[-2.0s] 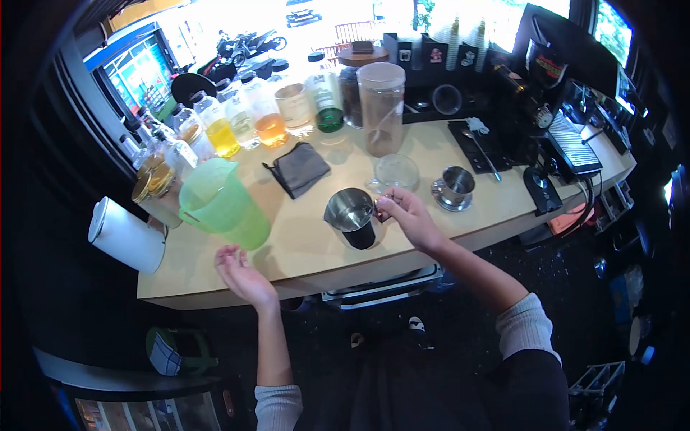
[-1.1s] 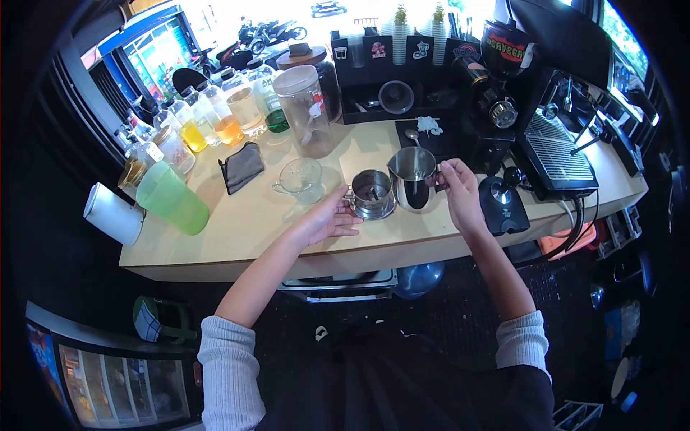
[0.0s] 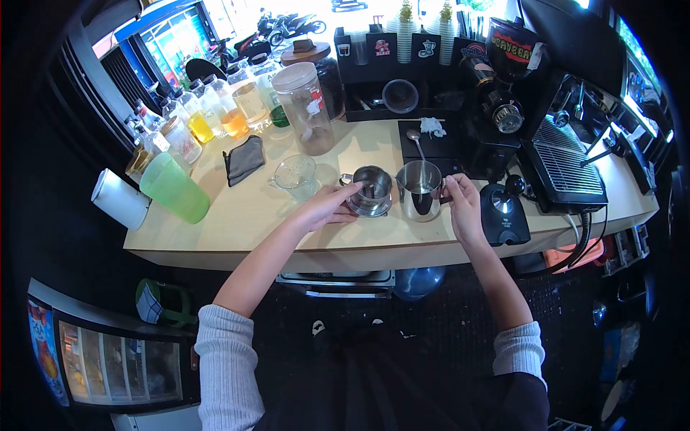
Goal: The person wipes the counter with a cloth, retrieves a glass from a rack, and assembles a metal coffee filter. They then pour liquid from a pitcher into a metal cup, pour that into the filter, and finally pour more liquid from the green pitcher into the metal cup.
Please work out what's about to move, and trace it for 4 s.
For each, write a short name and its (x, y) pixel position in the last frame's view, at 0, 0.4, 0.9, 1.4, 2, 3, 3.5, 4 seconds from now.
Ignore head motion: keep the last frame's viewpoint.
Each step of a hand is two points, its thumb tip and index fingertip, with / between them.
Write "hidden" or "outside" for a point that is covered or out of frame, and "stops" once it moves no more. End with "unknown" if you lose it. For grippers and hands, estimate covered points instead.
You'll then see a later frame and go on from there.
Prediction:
stainless steel milk pitcher: (419, 191) (424, 193) (427, 186) (369, 176) (260, 215) (222, 239) (200, 259) (193, 255)
metal coffee filter cup: (370, 190) (375, 189) (362, 194) (331, 219) (258, 256) (223, 266) (213, 264) (203, 272)
left hand: (360, 182)/(358, 198) (364, 182)/(364, 190) (345, 188)/(360, 191) (312, 215)/(332, 214) (249, 250)/(269, 245) (224, 268)/(236, 257) (222, 272)/(225, 252) (209, 280)/(213, 261)
right hand: (449, 178)/(445, 185) (453, 182)/(448, 190) (454, 172)/(450, 180) (388, 149)/(391, 154) (258, 197)/(273, 195) (212, 230)/(227, 220) (188, 252)/(200, 242) (185, 250)/(196, 239)

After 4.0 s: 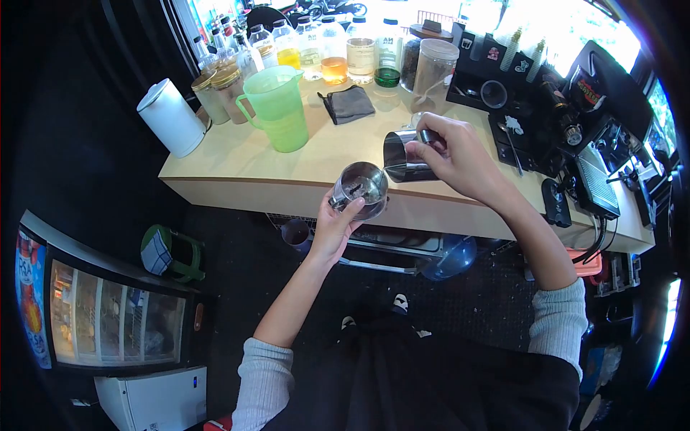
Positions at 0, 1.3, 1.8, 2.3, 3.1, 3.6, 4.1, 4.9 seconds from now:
stainless steel milk pitcher: (408, 157) (464, 152) stops
metal coffee filter cup: (361, 189) (337, 219) (348, 233) (360, 248) (375, 243) (383, 245) stops
perforated metal press disc: hidden (336, 219) (346, 233) (364, 249) (377, 239) (388, 240) (412, 210) (495, 158)
left hand: (360, 200)/(353, 183) (325, 229)/(331, 219) (341, 240)/(341, 230) (358, 256)/(354, 242) (371, 250)/(371, 238) (376, 254)/(376, 241) stops
right hand: (412, 147)/(427, 141) (489, 148)/(483, 151) (418, 216)/(420, 204) (364, 252)/(364, 245) (387, 243)/(388, 237) (399, 245)/(402, 239) (425, 213)/(429, 206) (505, 158)/(506, 154)

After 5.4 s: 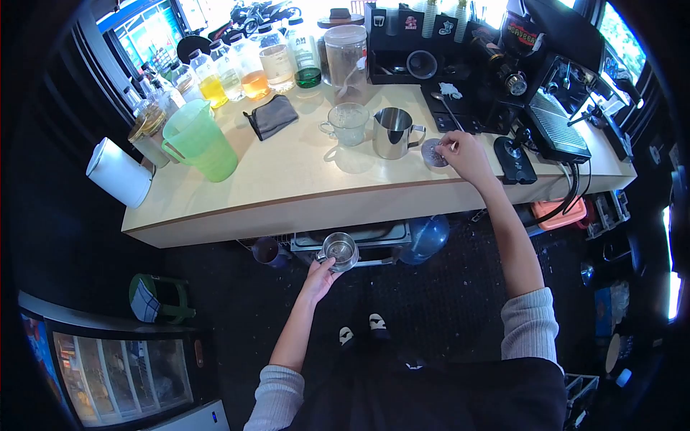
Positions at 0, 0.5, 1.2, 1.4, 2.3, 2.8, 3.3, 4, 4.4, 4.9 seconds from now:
metal coffee filter cup: (339, 251) (341, 247) (338, 248) (337, 248) (355, 246) hidden hidden (370, 234) (372, 261) (401, 257)
round metal filter lid: hidden hidden hidden hidden (333, 247) hidden hidden (324, 236) (319, 263) (300, 249)
left hand: (333, 259)/(335, 250) (336, 256)/(337, 245) (309, 247)/(333, 241) (316, 251)/(332, 247) (328, 248)/(329, 242) (324, 227)/(324, 221) (324, 228)/(324, 221) (321, 237)/(320, 233) (315, 264)/(316, 260) (289, 257)/(290, 244)
right hand: (439, 148)/(443, 143) (429, 156)/(435, 145) (339, 263)/(340, 228) (335, 262)/(337, 228) (350, 256)/(358, 231) (358, 227)/(354, 215) (360, 220)/(361, 211) (368, 239)/(371, 219) (362, 267)/(376, 247) (395, 282)/(411, 242)

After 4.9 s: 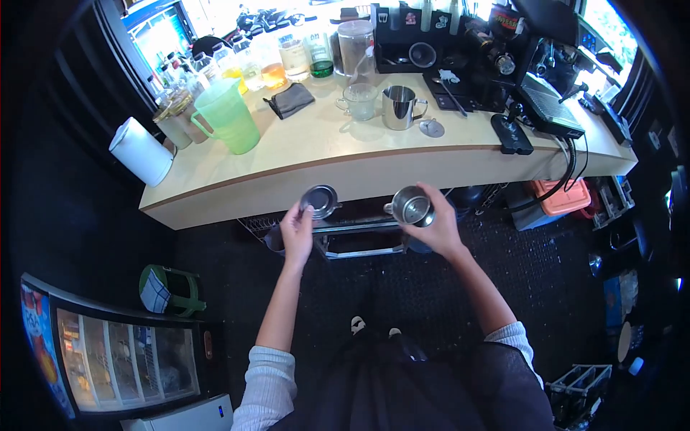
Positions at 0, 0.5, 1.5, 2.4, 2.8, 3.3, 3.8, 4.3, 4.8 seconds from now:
metal coffee filter cup: (412, 207) (484, 247) (433, 189) (400, 85) stops
perforated metal press disc: (431, 128) (431, 128) (431, 128) (431, 128) (431, 128) (441, 100) (408, 64) (399, 78) (395, 81)
round metal filter lid: (319, 201) (308, 268) (362, 205) (348, 117) (353, 115) (356, 119) (349, 124) (348, 127) (346, 129)
left hand: (309, 208)/(310, 198) (299, 268)/(295, 259) (346, 203)/(354, 200) (330, 119)/(341, 121) (334, 117)/(345, 119) (336, 120)/(347, 122) (329, 126)/(342, 127) (328, 130)/(340, 130) (326, 131)/(338, 131)
right hand: (408, 225)/(420, 185) (480, 257)/(495, 233) (428, 203)/(442, 166) (396, 90)/(408, 62) (426, 94)/(429, 83) (448, 90)/(446, 87) (418, 54)/(411, 55) (405, 64)/(404, 63) (404, 78)/(401, 74)

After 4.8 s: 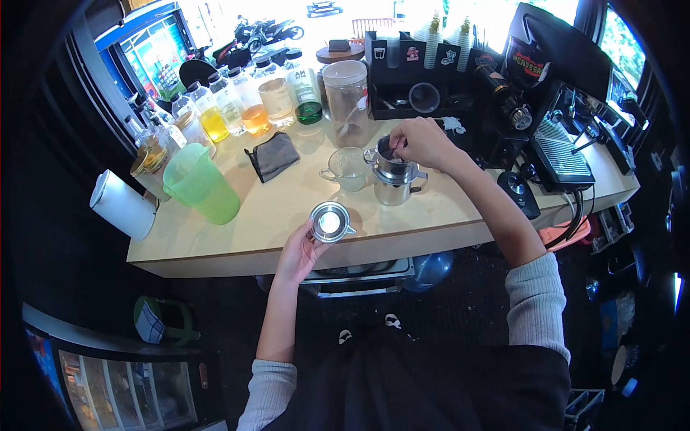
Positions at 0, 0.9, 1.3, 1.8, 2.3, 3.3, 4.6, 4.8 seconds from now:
round metal filter lid: (330, 222) (302, 183) (312, 192) stops
gray cloth with black trim: (273, 156) (273, 156) (273, 156) (261, 156) (282, 232) (444, 190) (442, 190) (442, 197)
left hand: (308, 221)/(322, 218) (288, 176)/(294, 176) (291, 181)/(287, 176) (245, 150)/(245, 142) (237, 200)/(226, 181) (395, 209)/(370, 185) (433, 210)/(420, 188) (396, 206)/(391, 197)
right hand: (403, 151)/(399, 145) (429, 142)/(428, 136) (450, 147)/(449, 142) (421, 148)/(418, 134) (282, 222)/(282, 213) (427, 213)/(427, 193) (451, 205)/(444, 191) (440, 182)/(441, 157)

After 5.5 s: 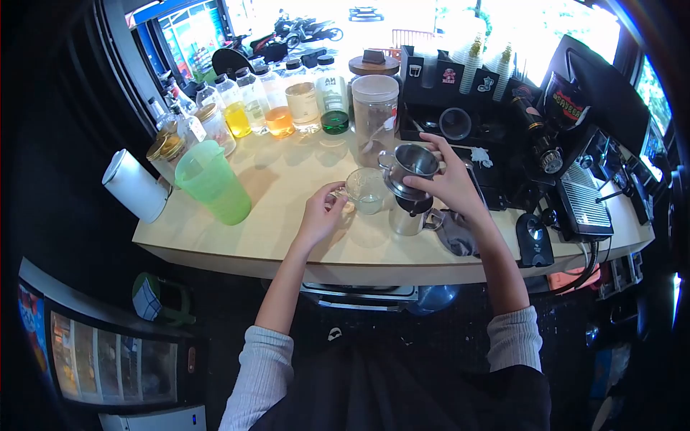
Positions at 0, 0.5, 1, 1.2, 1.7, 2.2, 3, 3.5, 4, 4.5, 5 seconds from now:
stainless steel milk pitcher: (410, 215) (410, 215) (410, 215) (410, 215) (420, 219) (396, 249) (348, 326) (351, 311) (353, 299) (302, 310) (274, 220)
metal coffee filter cup: (414, 170) (360, 177) stops
left hand: (342, 197)/(342, 185) (334, 196)/(338, 191) (333, 199)/(334, 190) (323, 198)/(319, 182) (316, 203)/(311, 189) (370, 275)/(349, 237) (318, 335)/(315, 314) (308, 312)/(307, 299) (312, 317)/(311, 303) (236, 301)/(240, 293) (171, 184)/(184, 172)
right hand: (406, 182)/(421, 138) (361, 195)/(359, 144) (379, 184)/(385, 143) (429, 205)/(438, 198) (448, 211)/(444, 222) (431, 247)/(428, 253) (353, 327)/(353, 332) (351, 291)/(355, 292) (355, 298)/(354, 300) (323, 316)/(325, 325) (289, 218)/(292, 225)

